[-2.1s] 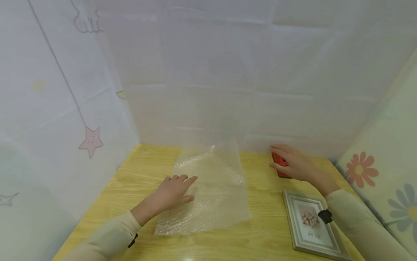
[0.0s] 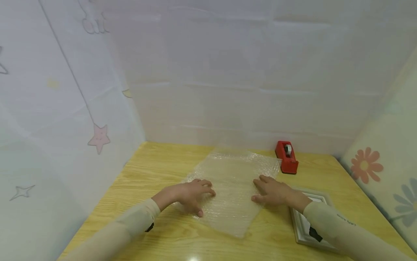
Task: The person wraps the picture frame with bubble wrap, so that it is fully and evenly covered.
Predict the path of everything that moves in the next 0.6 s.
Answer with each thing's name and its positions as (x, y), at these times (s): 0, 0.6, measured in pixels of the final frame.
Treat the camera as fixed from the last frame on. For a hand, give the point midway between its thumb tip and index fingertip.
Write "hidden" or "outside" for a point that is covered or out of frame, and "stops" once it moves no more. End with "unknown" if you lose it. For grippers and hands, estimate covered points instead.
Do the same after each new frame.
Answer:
left hand: (204, 205) (224, 193)
right hand: (248, 189) (257, 185)

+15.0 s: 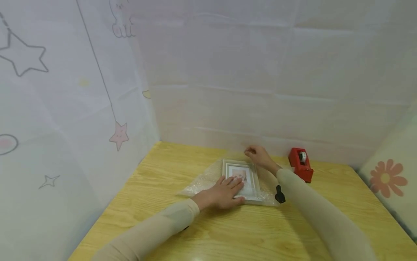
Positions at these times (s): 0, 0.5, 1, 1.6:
right hand: (239, 153) (240, 167) (239, 171) (252, 168)

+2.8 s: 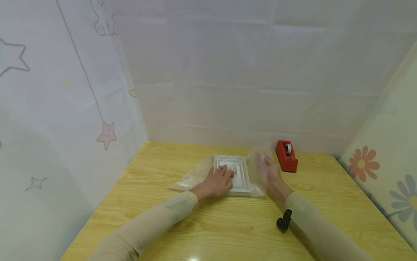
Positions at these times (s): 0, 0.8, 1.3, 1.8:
clear bubble wrap sheet: (228, 175) (219, 174) stops
left hand: (226, 178) (222, 177) (205, 166) (188, 175)
right hand: (259, 155) (227, 158) (222, 164) (220, 164)

